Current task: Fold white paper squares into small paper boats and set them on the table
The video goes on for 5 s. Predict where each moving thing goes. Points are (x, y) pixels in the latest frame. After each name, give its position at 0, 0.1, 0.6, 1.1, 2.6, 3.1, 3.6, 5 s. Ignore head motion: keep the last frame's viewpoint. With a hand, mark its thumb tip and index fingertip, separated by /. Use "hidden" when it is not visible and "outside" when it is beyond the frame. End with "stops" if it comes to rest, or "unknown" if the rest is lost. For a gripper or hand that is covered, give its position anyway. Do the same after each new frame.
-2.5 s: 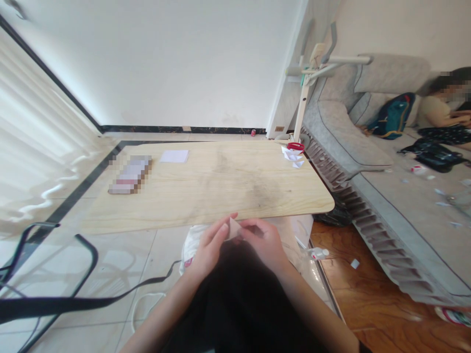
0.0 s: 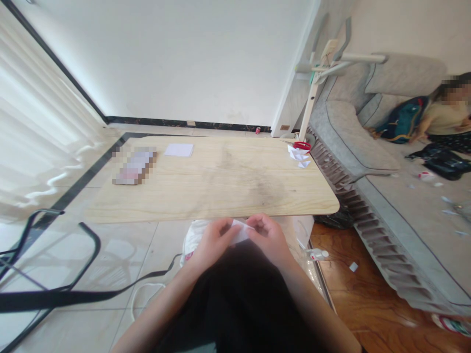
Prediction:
left hand: (242, 225)/(242, 232) (242, 226)/(242, 232) (244, 229)/(244, 232) (247, 236)/(246, 242) (239, 229)/(241, 234) (239, 227)/(242, 236) (238, 227)/(239, 239) (238, 231)/(238, 244)
right hand: (246, 230)/(247, 225) (245, 230)/(246, 223) (246, 229)/(243, 222) (245, 229)/(244, 229) (240, 240)/(236, 231) (240, 238)/(237, 235) (242, 237)/(238, 234) (244, 236)/(242, 239)

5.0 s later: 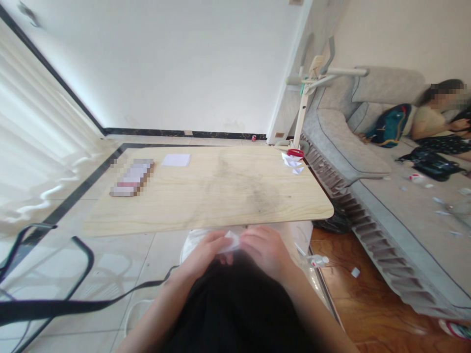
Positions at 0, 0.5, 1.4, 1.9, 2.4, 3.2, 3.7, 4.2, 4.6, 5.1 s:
folded white paper: (230, 241) (229, 241) (228, 241) (229, 240) (229, 240) (233, 240) (235, 241) (238, 233) stops
left hand: (234, 239)/(235, 253) (232, 240)/(235, 253) (231, 238)/(234, 250) (231, 236)/(233, 250) (231, 237)/(234, 248) (239, 241)/(241, 249) (237, 243)/(241, 248) (233, 246)/(233, 232) (233, 245)/(233, 243) (235, 244)/(232, 223)
right hand: (240, 244)/(239, 247) (240, 247)/(237, 249) (241, 245)/(232, 243) (241, 242)/(232, 240) (241, 242)/(233, 243) (243, 244)/(240, 246) (246, 242)/(244, 244) (248, 237)/(247, 238) (251, 237)/(249, 237) (250, 239)/(250, 233)

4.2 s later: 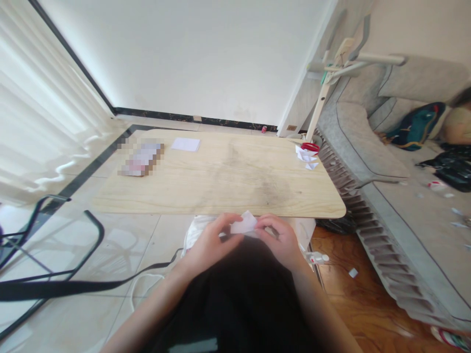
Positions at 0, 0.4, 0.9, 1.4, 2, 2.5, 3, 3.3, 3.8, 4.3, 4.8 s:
folded white paper: (246, 224) (249, 223) (248, 225) (246, 230) (246, 231) (247, 230) (250, 239) (250, 240) (247, 235) (240, 234) (242, 235)
left hand: (240, 236)/(240, 221) (240, 234)/(240, 233) (242, 234)/(241, 213) (243, 236)/(245, 228) (245, 236)/(247, 238) (245, 235)/(249, 237) (242, 239)/(250, 237) (240, 239)/(249, 237) (238, 238)/(247, 236) (244, 236)/(239, 246) (243, 232)/(240, 247)
right hand: (256, 229)/(255, 230) (259, 229)/(258, 229) (258, 230)/(258, 225) (255, 236)/(252, 225) (251, 238)/(248, 238) (251, 234)/(249, 235) (253, 241)/(249, 237) (253, 243)/(248, 237) (254, 239)/(247, 237) (251, 237)/(247, 245) (247, 235)/(252, 247)

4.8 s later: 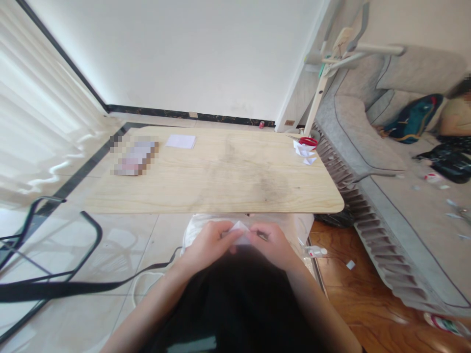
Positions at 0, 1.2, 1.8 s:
left hand: (241, 230)/(239, 245) (240, 228)/(238, 243) (234, 222)/(231, 240)

